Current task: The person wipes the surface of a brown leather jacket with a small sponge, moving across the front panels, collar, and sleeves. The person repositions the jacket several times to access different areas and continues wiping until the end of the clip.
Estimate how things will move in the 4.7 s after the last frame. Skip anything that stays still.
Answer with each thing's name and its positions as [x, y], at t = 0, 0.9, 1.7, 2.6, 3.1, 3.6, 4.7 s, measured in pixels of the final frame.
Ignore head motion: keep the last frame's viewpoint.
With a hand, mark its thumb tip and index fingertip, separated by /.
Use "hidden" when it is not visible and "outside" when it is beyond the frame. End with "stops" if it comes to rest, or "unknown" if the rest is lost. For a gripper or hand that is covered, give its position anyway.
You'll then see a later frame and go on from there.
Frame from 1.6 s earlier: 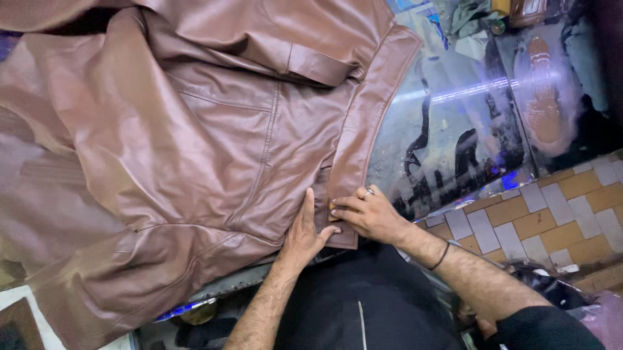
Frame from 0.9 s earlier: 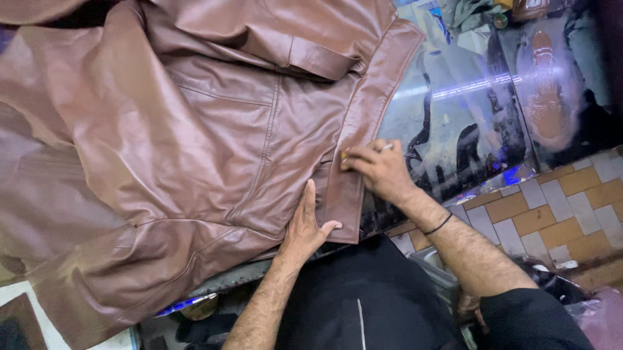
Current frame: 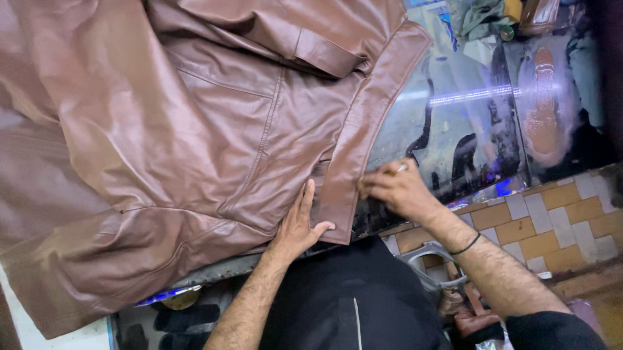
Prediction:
brown leather jacket: [190, 141] [207, 138] [244, 127] [247, 153] [203, 153] [190, 157] [183, 158]
small stained yellow sponge: [362, 187] [377, 145] [519, 101] [558, 115] [441, 169] [332, 211] [323, 218]
left hand: [332, 228]/[308, 181] [338, 225]/[312, 182] [325, 226]/[299, 189] [317, 219]/[318, 198] [311, 220]/[311, 201] [306, 220]/[303, 197] [296, 220]/[311, 200]
right hand: [381, 195]/[362, 194] [386, 153]/[377, 152] [514, 112]/[522, 98] [566, 122]/[563, 118] [442, 176]/[447, 160] [342, 218]/[332, 214] [332, 226]/[325, 217]

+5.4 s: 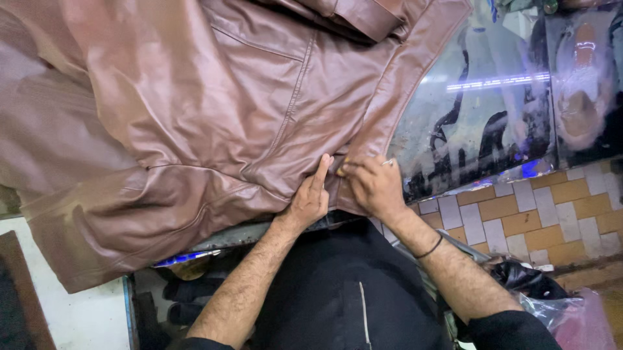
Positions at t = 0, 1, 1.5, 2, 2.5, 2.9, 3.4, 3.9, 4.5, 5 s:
brown leather jacket: [209, 122] [208, 120] [209, 126] [213, 123] [208, 117] [212, 113] [213, 116] [211, 109] [219, 98] [235, 71]
small stained yellow sponge: [344, 168] [337, 208] [336, 208] [342, 196] [352, 166] [348, 199] [381, 176] [362, 182] [416, 88] [583, 38]
left hand: [319, 186]/[325, 156] [320, 191]/[325, 156] [320, 192]/[326, 158] [318, 191]/[329, 157] [320, 191]/[328, 154] [319, 190]/[327, 153] [319, 191]/[327, 155] [321, 190]/[327, 155] [319, 191]/[326, 159] [338, 203]/[330, 162]
right hand: [350, 176]/[345, 168] [347, 217]/[336, 209] [343, 216]/[336, 207] [350, 204]/[345, 194] [355, 173]/[350, 168] [356, 203]/[347, 195] [383, 189]/[374, 184] [369, 185]/[361, 179] [410, 98]/[409, 88] [550, 49]/[582, 32]

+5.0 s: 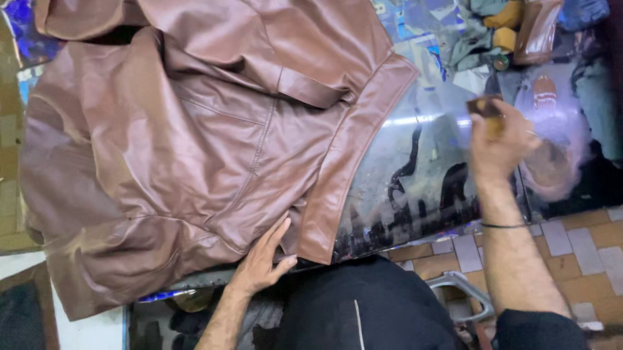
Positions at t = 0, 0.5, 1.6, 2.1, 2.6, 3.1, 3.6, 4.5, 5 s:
brown leather jacket: [200, 146] [195, 143] [198, 148] [191, 156] [192, 161] [192, 147] [183, 162] [186, 158] [178, 173]
small stained yellow sponge: [487, 115] [559, 121] [559, 110] stops
left hand: [291, 260]/[283, 220] [271, 253]/[262, 224] [269, 251]/[260, 236] [268, 251]/[259, 236] [270, 251]/[260, 236] [266, 242]/[259, 228] [266, 244]/[259, 229] [252, 248]/[249, 236] [308, 258]/[305, 239]
right hand: [474, 123]/[495, 109] [545, 121]/[570, 114] [456, 21]/[459, 10] [439, 10]/[447, 7] [452, 11]/[434, 3] [313, 97]/[304, 70] [268, 37]/[276, 45] [263, 96]/[269, 80] [205, 29]/[217, 4]

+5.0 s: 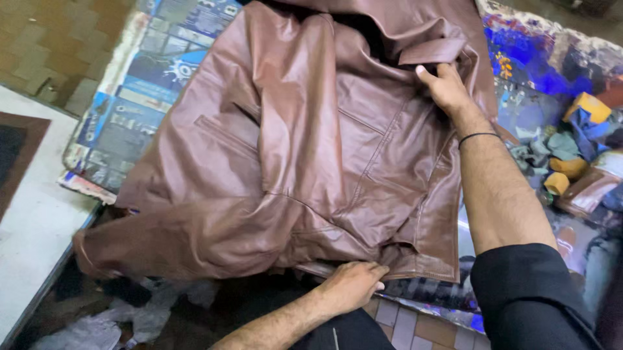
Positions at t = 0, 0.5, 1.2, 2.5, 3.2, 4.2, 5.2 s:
brown leather jacket: [311, 146] [334, 153] [371, 150] [407, 141] [444, 119] [418, 126] [385, 127]
left hand: [381, 289]/[385, 270] [266, 249]/[254, 227] [321, 224]/[324, 212] [333, 24]/[330, 25] outside [460, 112]/[460, 109] [453, 83]/[464, 78]
right hand: [418, 67]/[430, 59] [469, 273]/[469, 269] [405, 289]/[396, 289] [462, 189]/[476, 180] [401, 189]/[426, 153] [393, 160]/[414, 133] [386, 164]/[404, 129]

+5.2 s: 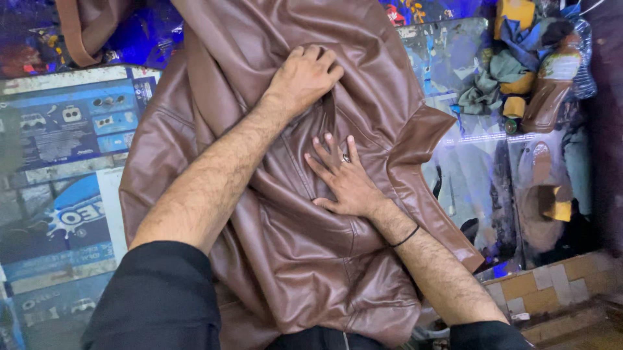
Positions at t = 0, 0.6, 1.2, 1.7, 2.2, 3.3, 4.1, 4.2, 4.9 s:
brown leather jacket: [287, 170] [277, 169] [283, 183] [278, 191] [288, 200] [293, 177] [282, 171] [282, 172] [290, 168]
left hand: [329, 76]/[338, 63] [341, 167]/[330, 130] [344, 162]/[325, 124] [319, 222]/[298, 179] [312, 234]/[288, 174] [323, 61]/[319, 46] [300, 197]/[271, 141] [297, 199]/[271, 143] [276, 111]/[271, 91]
right hand: [311, 206]/[308, 157] [392, 49]/[403, 26] [443, 19]/[445, 34] [373, 260]/[370, 240] [377, 306]/[379, 290] [328, 193]/[330, 166] [298, 164]/[313, 119] [295, 169]/[310, 124] [296, 158]/[306, 129]

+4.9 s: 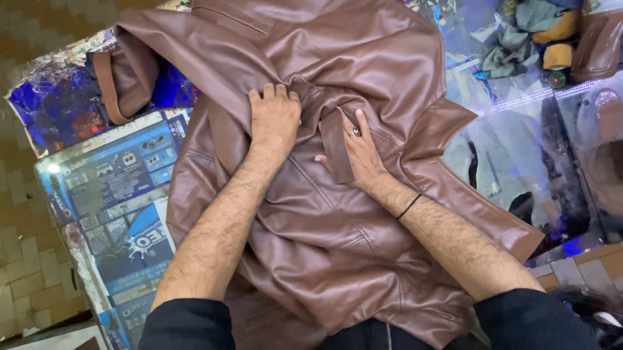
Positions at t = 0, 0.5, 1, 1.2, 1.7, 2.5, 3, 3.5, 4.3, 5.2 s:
brown leather jacket: [316, 170] [324, 172] [319, 172] [315, 176] [305, 176] [317, 177] [316, 173] [306, 155] [322, 175] [320, 183]
left hand: [296, 119]/[288, 101] [284, 55]/[285, 42] [288, 171]/[287, 138] [312, 168]/[313, 137] [331, 224]/[329, 166] [326, 123]/[325, 108] [348, 149]/[351, 121] [338, 136]/[337, 107] stops
right hand: [320, 161]/[326, 131] [313, 183]/[310, 129] [314, 185]/[309, 129] [317, 181]/[316, 131] [375, 254]/[363, 216] [378, 247]/[368, 214] [363, 225]/[368, 179] [494, 200]/[505, 180] outside outside

